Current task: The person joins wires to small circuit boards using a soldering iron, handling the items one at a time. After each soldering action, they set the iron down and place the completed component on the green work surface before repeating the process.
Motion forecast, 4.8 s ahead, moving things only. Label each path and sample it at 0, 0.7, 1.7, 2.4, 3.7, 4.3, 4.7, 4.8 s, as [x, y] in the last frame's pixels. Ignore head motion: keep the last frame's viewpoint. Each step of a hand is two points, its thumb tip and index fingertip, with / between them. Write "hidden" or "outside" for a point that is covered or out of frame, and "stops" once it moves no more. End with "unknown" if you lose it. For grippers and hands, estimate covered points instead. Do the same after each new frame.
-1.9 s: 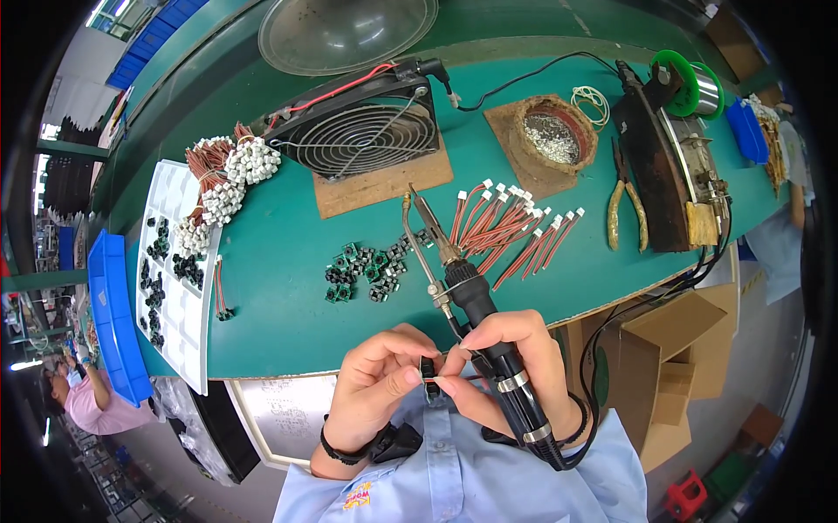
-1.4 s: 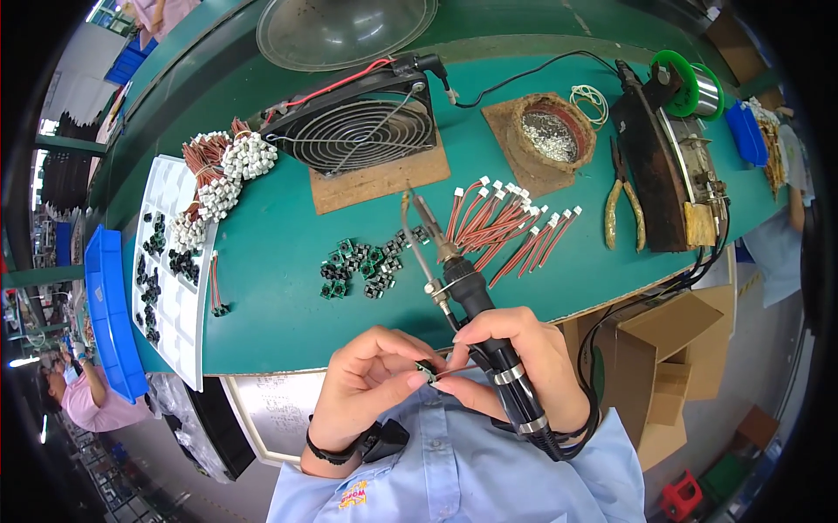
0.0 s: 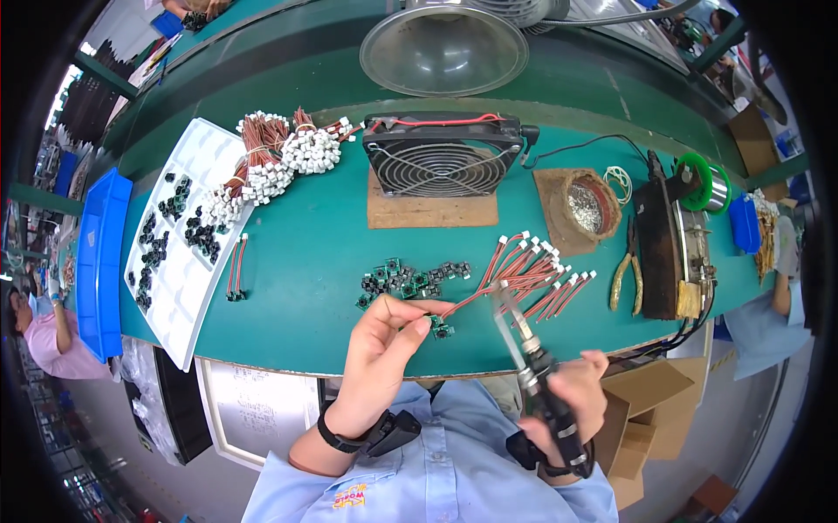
black soldering iron with solder feed tube: [541, 370] [503, 396] [504, 402] [616, 333] [599, 300] [596, 307] [587, 307] [586, 311]
small green circuit board with black sockets: [439, 326] [438, 323] [441, 327] [447, 331] [353, 329] [355, 324] [298, 321] [214, 228]
red and black wire with white plug: [471, 299] [471, 297] [473, 298] [485, 305] [397, 320] [399, 316] [341, 295] [357, 302]
left hand: [427, 324]/[427, 323] [429, 322]/[426, 320] [430, 325]/[429, 323] [428, 322]/[429, 326] [341, 318]/[347, 316] [338, 311]/[346, 315] [275, 305]/[283, 309] [194, 238]/[206, 234]
right hand: [514, 424]/[557, 378] [493, 425]/[507, 401] [492, 431]/[510, 409] [585, 346]/[615, 319] [576, 313]/[591, 301] [572, 315]/[588, 304] [563, 317]/[580, 305] [568, 325]/[590, 304]

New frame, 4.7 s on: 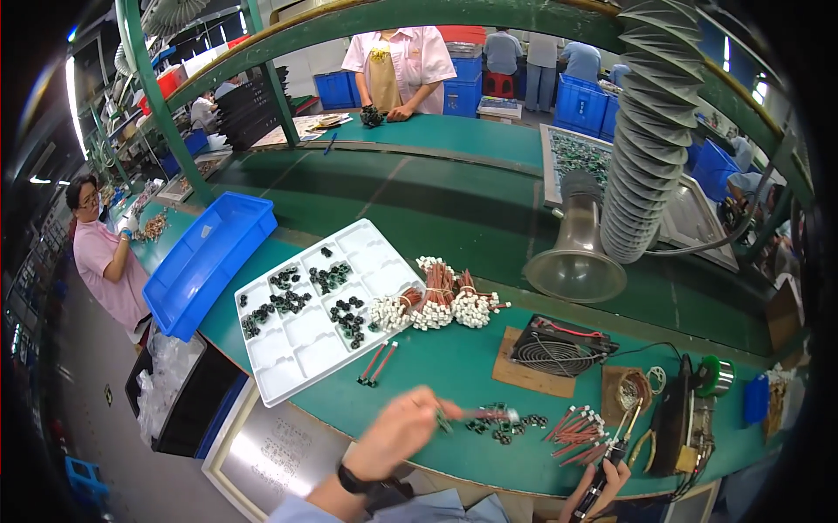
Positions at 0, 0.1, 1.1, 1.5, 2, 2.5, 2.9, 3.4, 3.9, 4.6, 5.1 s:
black soldering iron with solder feed tube: [611, 460] [609, 465] outside outside outside outside [615, 492] [623, 487] [559, 475] [562, 466] [613, 463]
small green circuit board with black sockets: [443, 420] [420, 338] [505, 473] [506, 469] [507, 468] [508, 466] [506, 466] [464, 443] [453, 444] [462, 459] [499, 458]
red and black wire with white plug: [482, 413] [490, 421] [541, 465] [538, 456] [538, 454] [538, 451] [542, 456] [497, 431] [480, 426] [495, 457] [526, 449]
left hand: [431, 404]/[434, 409] [401, 336]/[409, 338] [499, 463]/[496, 466] [500, 464]/[496, 464] [501, 463]/[497, 463] [501, 461]/[498, 462] [497, 457]/[497, 458] [451, 437]/[452, 440] [443, 437]/[442, 437] [454, 448]/[457, 447] [492, 464]/[495, 448]
right hand: [593, 466]/[608, 458] [593, 475]/[614, 460] outside outside outside outside [594, 505]/[622, 486] [609, 489]/[632, 474] [555, 476]/[562, 476] [564, 476]/[560, 468] [567, 474]/[599, 472]

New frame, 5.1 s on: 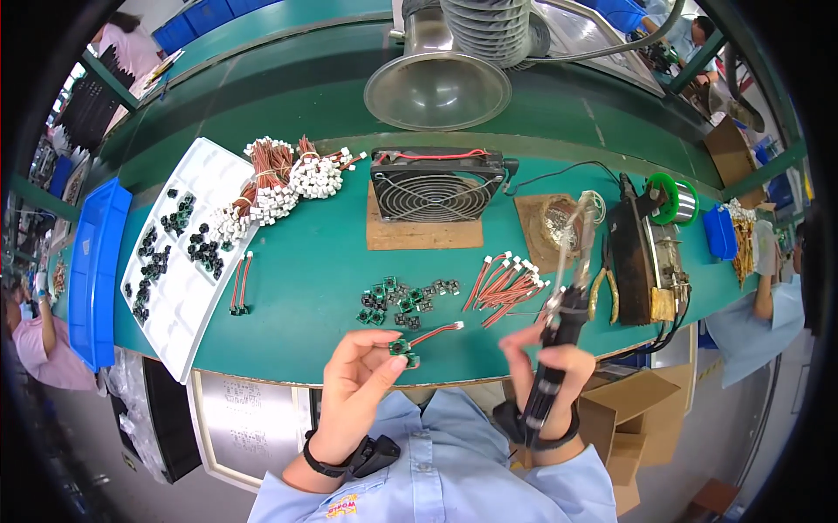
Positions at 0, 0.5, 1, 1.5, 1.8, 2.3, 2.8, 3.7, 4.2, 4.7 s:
black soldering iron with solder feed tube: [564, 327] [499, 346] [477, 354] [479, 355] [479, 356] [480, 354] [492, 349] [490, 400] stops
small green circuit board with black sockets: [405, 352] [434, 378] [437, 383] [442, 380] [447, 383] [454, 382] [449, 382] [408, 320] stops
red and black wire with white plug: [436, 331] [461, 366] [459, 370] [462, 368] [465, 369] [470, 370] [467, 377] [447, 308] stops
red and black wire with white plug: [534, 327] [467, 394] [462, 403] [472, 398] [475, 399] [476, 395] [469, 393] [413, 300] stops
left hand: [399, 363]/[394, 340] [414, 371]/[422, 352] [402, 378]/[422, 362] [404, 377]/[420, 358] [401, 380]/[418, 361] [408, 381]/[421, 366] [415, 386]/[418, 370] [403, 328]/[400, 329] [405, 335]/[402, 328] [408, 334]/[404, 331]
right hand: [507, 349]/[547, 347] [454, 394]/[491, 363] [433, 409]/[465, 373] [432, 407]/[465, 370] [433, 409]/[466, 372] [437, 408]/[467, 368] [446, 401]/[475, 367] [482, 437]/[500, 403] stops

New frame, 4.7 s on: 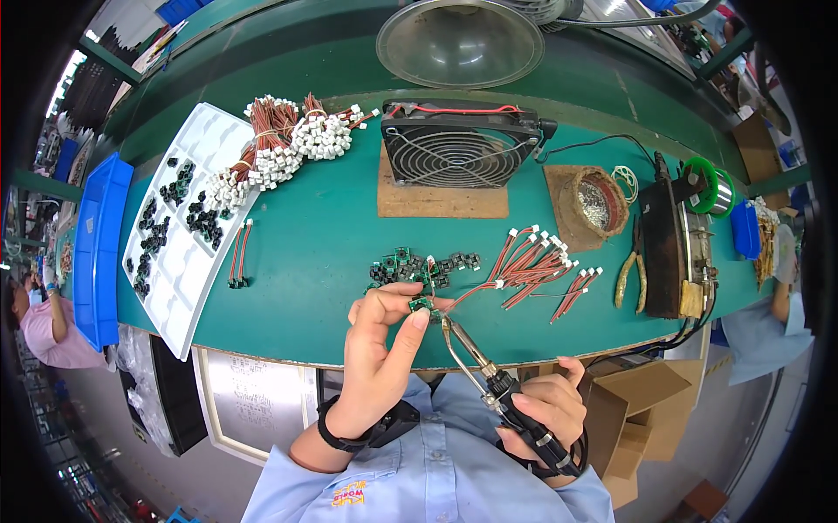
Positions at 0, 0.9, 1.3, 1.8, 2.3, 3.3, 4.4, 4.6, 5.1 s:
black soldering iron with solder feed tube: [505, 391] [610, 349] [631, 316] [586, 310] [594, 304] [549, 327] [530, 341] stops
small green circuit board with black sockets: [424, 309] [425, 320] [420, 334] [210, 291] stops
red and black wire with white plug: [469, 293] [481, 307] [464, 300] [222, 260] stops
red and black wire with white plug: [432, 280] [436, 292] [416, 294] [228, 263] stops
small green circuit board with black sockets: hidden hidden hidden hidden [424, 300] [457, 367] [463, 395] stops
red and black wire with white plug: hidden hidden hidden [564, 301] [571, 295] [498, 368] [500, 395] stops
left hand: [421, 315]/[417, 310] [420, 322]/[418, 322] [410, 336]/[400, 333] [225, 296]/[218, 290] [421, 315]/[419, 297] [451, 359]/[451, 344] [450, 377]/[464, 376] stops
right hand: [496, 428]/[514, 398] [586, 366]/[617, 337] [613, 326]/[642, 301] [566, 321]/[571, 308] [551, 315]/[570, 310] [495, 370]/[538, 337] [475, 399]/[520, 364] stops

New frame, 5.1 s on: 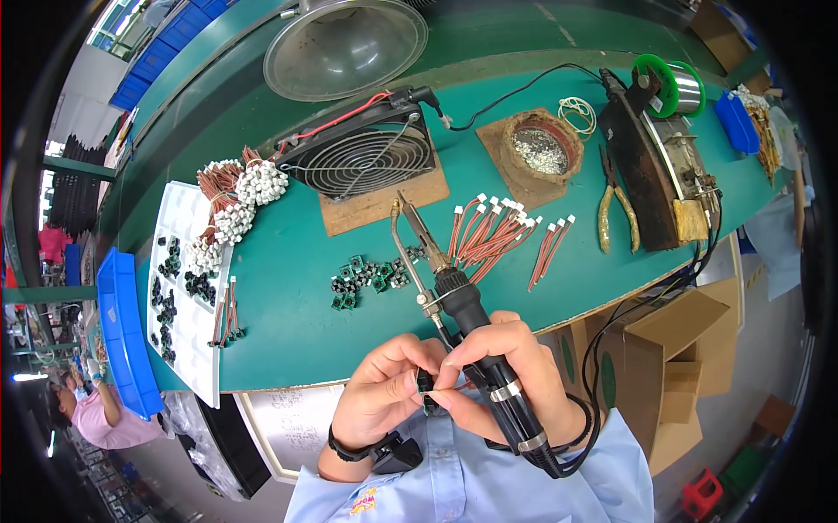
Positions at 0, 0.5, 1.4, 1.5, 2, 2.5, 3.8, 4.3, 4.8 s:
left hand: [404, 376]/[427, 370] [402, 374]/[427, 370] [412, 379]/[431, 373] [412, 378]/[430, 373] [412, 379]/[427, 372] [413, 380]/[427, 371] [416, 380]/[428, 371] stops

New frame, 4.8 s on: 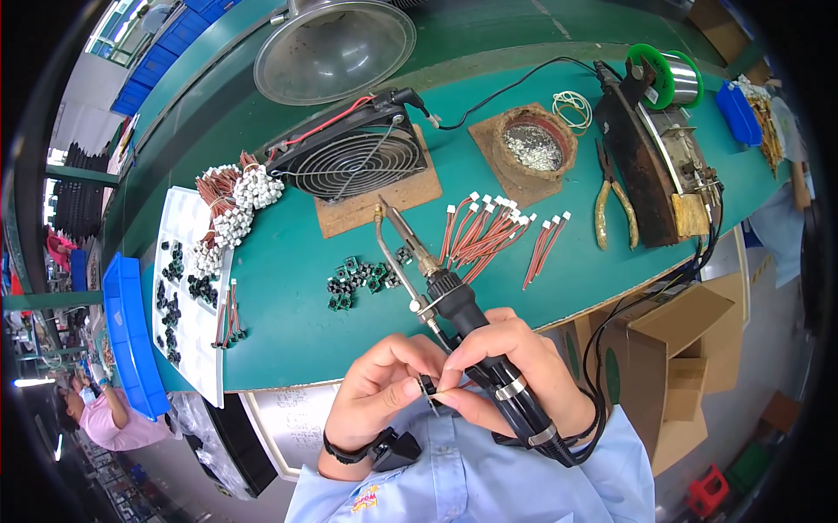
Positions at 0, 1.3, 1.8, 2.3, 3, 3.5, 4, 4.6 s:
black soldering iron with solder feed tube: [474, 328] [494, 370] [494, 368] [495, 371] [497, 374] [597, 252] [560, 264] [561, 259]
small green circuit board with black sockets: [431, 394] [404, 311] [407, 309] [406, 308] [401, 319] [397, 328] [398, 338] [400, 336]
red and black wire with white plug: [462, 386] [422, 281] [423, 279] [424, 276] [428, 287] [431, 296] [422, 311] [423, 308]
left hand: [411, 385]/[423, 373] [396, 310]/[394, 309] stops
right hand: [442, 390]/[460, 359] [494, 411]/[500, 377] [495, 411]/[502, 376] unknown

